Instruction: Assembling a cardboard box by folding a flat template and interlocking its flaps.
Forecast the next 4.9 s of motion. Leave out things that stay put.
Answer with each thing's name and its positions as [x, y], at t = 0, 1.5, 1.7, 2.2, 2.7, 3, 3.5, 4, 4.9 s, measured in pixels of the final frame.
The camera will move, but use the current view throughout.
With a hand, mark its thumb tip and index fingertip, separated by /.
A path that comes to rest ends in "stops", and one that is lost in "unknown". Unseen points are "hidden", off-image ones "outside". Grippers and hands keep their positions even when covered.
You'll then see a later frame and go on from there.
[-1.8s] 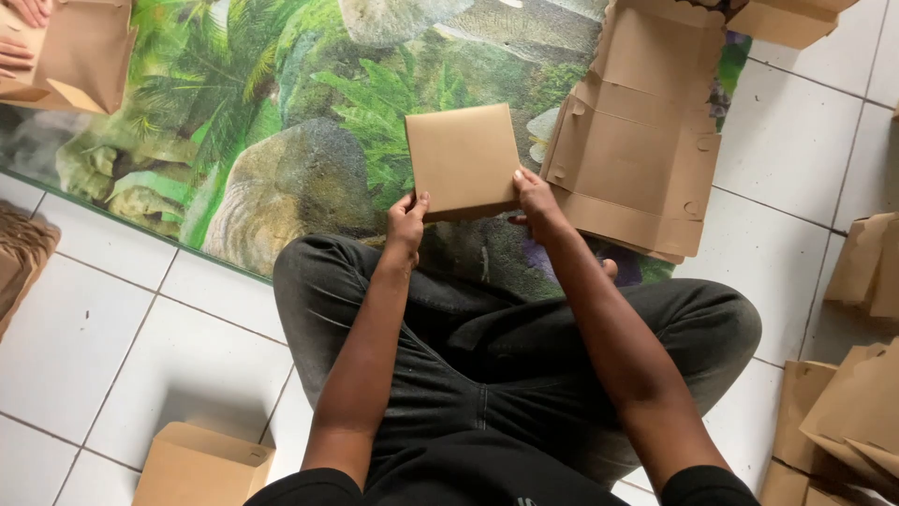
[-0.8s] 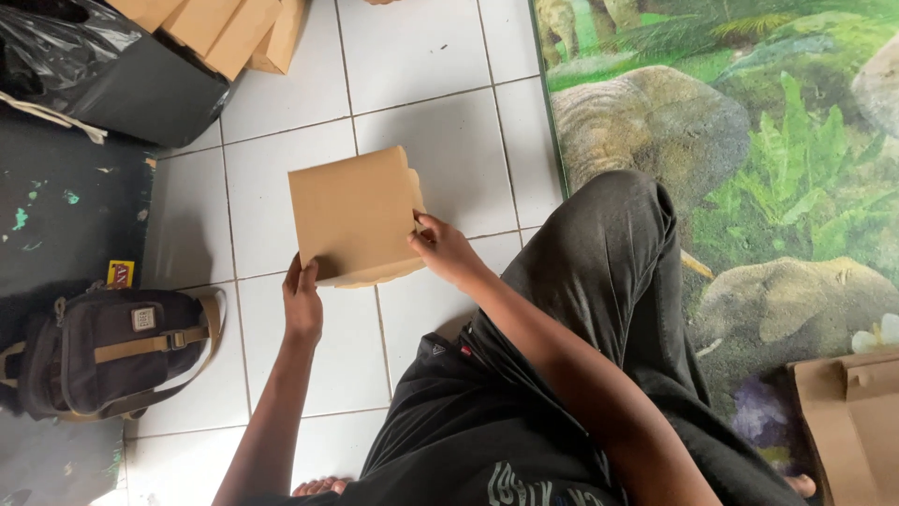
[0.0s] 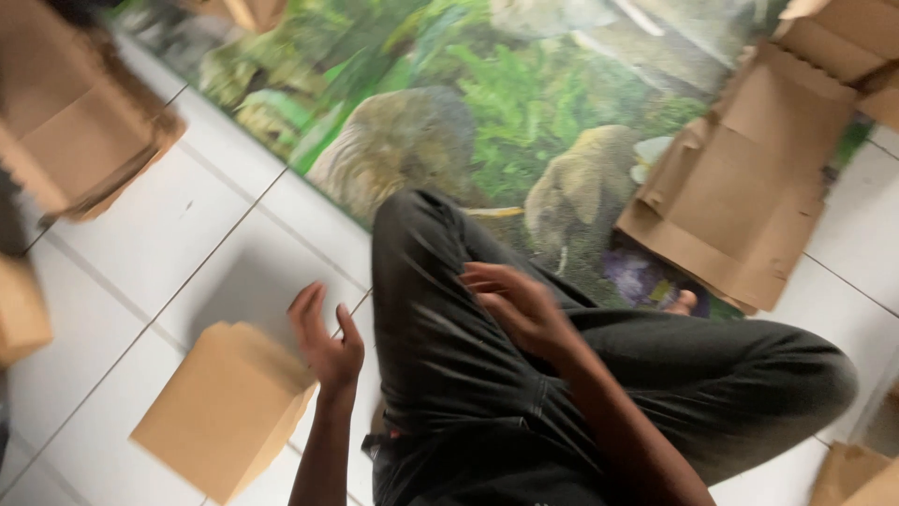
scalloped cardboard box template: [744, 176] [744, 176] [744, 176] [744, 176] [744, 176] [744, 176] [749, 134] [726, 144] [765, 122]
left hand: [336, 305]/[321, 289] [620, 241]/[621, 223] [575, 258]/[577, 239] [390, 239]/[385, 215] [412, 132]/[384, 100] [470, 196]/[469, 171] [465, 199]/[459, 181] [462, 201]/[455, 183] [643, 252]/[653, 225]
right hand: [482, 296]/[467, 268] [801, 400]/[796, 397] [752, 338]/[748, 338] [717, 366]/[713, 369] [730, 166]/[754, 143] [638, 245]/[655, 171] [645, 242]/[653, 177] [625, 241]/[636, 189] [639, 192]/[634, 196]

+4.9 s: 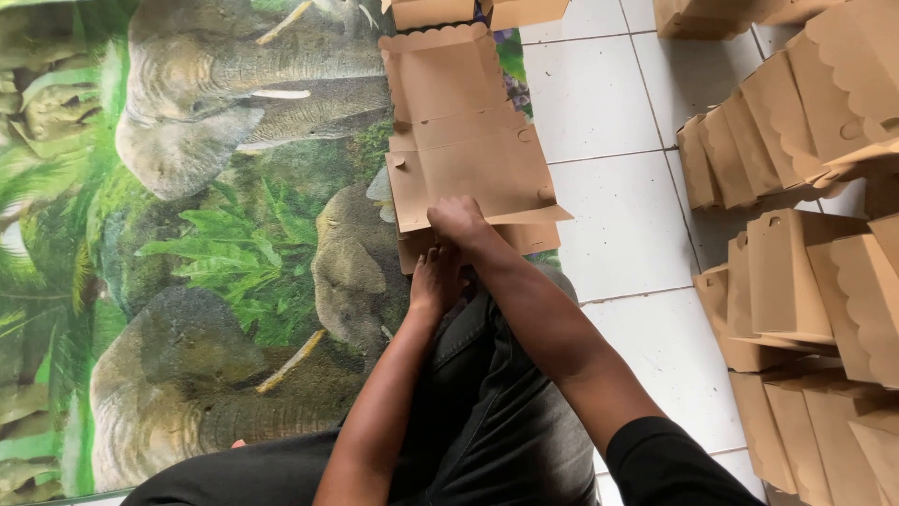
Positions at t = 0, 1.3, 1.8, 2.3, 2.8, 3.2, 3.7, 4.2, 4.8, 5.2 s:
scalloped cardboard box template: [461, 134] [273, 238] [279, 232] [270, 235] [267, 235] [275, 233] [274, 232] [274, 232] [271, 233] [269, 238]
left hand: [466, 279]/[459, 249] [286, 328]/[267, 309] [328, 349]/[311, 301] [361, 357]/[370, 307] [355, 333]/[334, 273] [355, 331]/[347, 307] [356, 346]/[360, 301] [349, 321]/[366, 301] [345, 338]/[357, 305] [263, 324]/[229, 338]
right hand: [434, 223]/[434, 227] [320, 374]/[287, 344] [399, 275]/[414, 252] [391, 292]/[392, 282] [367, 291]/[370, 282] [376, 318]/[375, 298] [397, 322]/[375, 289] [390, 304]/[374, 283] [366, 314]/[351, 292] [370, 321]/[348, 299]

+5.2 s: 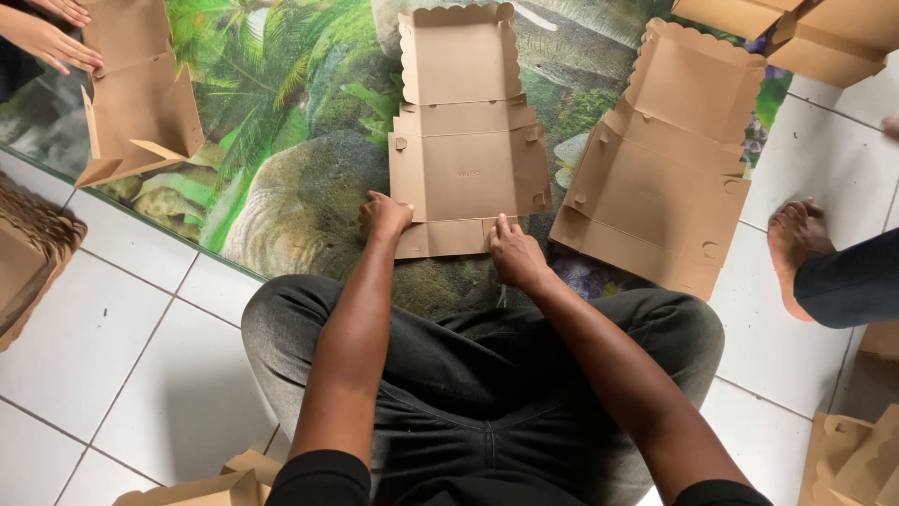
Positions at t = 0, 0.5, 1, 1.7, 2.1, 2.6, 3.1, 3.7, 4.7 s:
scalloped cardboard box template: [465, 138] [466, 140] [468, 138] [467, 137] [466, 141] [468, 156] [470, 153] [467, 154] [466, 162]
left hand: [412, 207]/[377, 201] [404, 212]/[383, 209] [433, 216]/[422, 228] [431, 234]/[392, 225] [433, 235]/[383, 222] [433, 173]/[402, 148] [435, 176]/[404, 152] [451, 179]/[432, 153] [454, 190]/[436, 161]
right hand: [504, 260]/[496, 229] [505, 261]/[495, 230] [499, 266]/[470, 214] [488, 264]/[461, 228] [485, 267]/[461, 234] [501, 195]/[493, 186] [516, 181]/[519, 161] [502, 191]/[506, 149] [508, 200]/[508, 159]

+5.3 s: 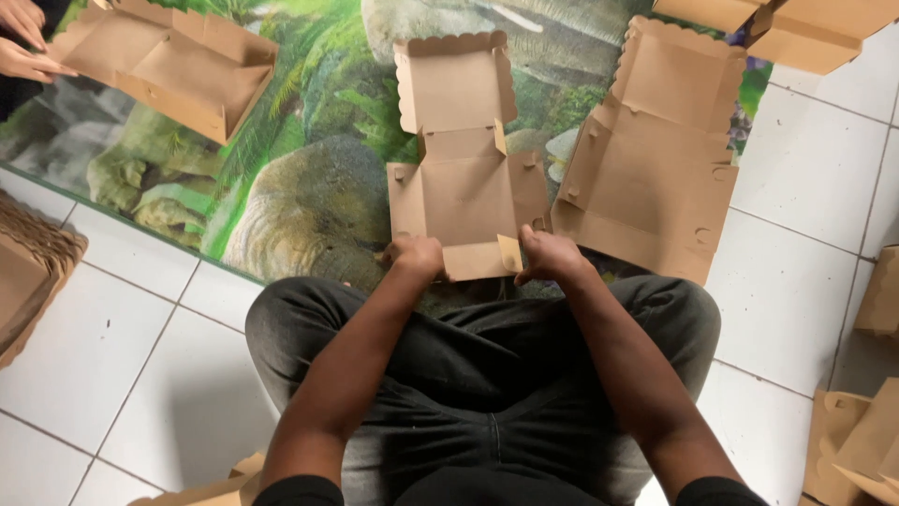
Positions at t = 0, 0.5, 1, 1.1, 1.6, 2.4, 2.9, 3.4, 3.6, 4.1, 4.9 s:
left hand: [447, 277]/[423, 260] [427, 227]/[412, 229] [528, 242]/[507, 232] [531, 242]/[515, 236] [527, 231]/[514, 240] [519, 235]/[514, 233] [505, 228]/[501, 220] stops
right hand: [514, 287]/[526, 245] [506, 237]/[522, 249] [519, 210]/[525, 226] [515, 210]/[523, 224] [528, 191]/[547, 197] [529, 227]/[535, 206] [511, 229]/[524, 212] [510, 227]/[524, 209] [507, 227]/[521, 208] [513, 230]/[515, 217] [512, 229]/[516, 219]

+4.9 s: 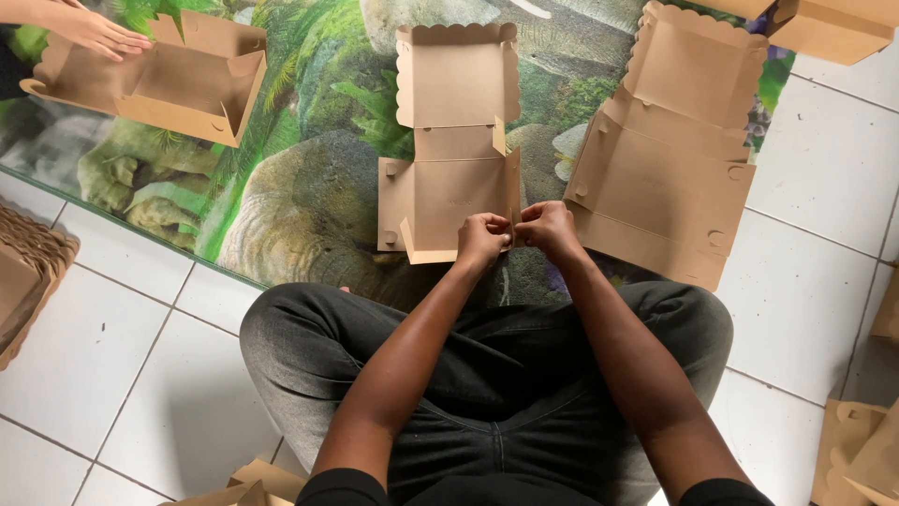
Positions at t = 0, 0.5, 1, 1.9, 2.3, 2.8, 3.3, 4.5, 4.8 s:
left hand: [507, 238]/[508, 222] [509, 239]/[507, 223] [503, 239]/[509, 230] [499, 214]/[494, 199] [360, 205]/[347, 194] [391, 243]/[364, 205] [409, 247]/[387, 229] [423, 244]/[400, 228] [422, 245]/[404, 225]
right hand: [514, 233]/[518, 223] [509, 227]/[507, 220] [505, 231]/[505, 229] [517, 231]/[520, 225] [510, 222]/[537, 204] [414, 255]/[421, 234] [420, 240]/[424, 231] [427, 244]/[424, 230] [425, 248]/[421, 232]

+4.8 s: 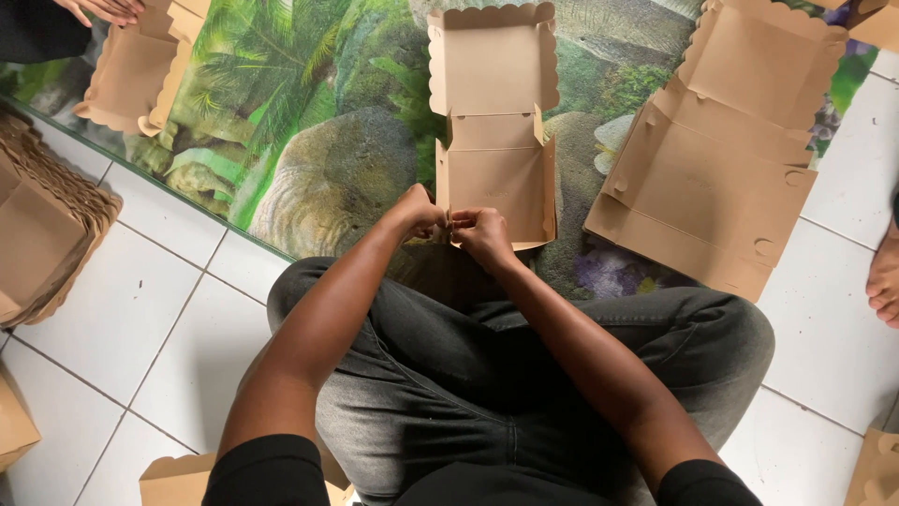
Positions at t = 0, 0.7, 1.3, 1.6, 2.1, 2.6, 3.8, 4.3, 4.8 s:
left hand: [450, 230]/[434, 208] [455, 230]/[435, 205] [459, 228]/[441, 209] [464, 230]/[443, 211] [454, 232]/[443, 219] [450, 227]/[440, 225] [445, 228]/[444, 225] [452, 245]/[446, 235] [469, 239]/[445, 235]

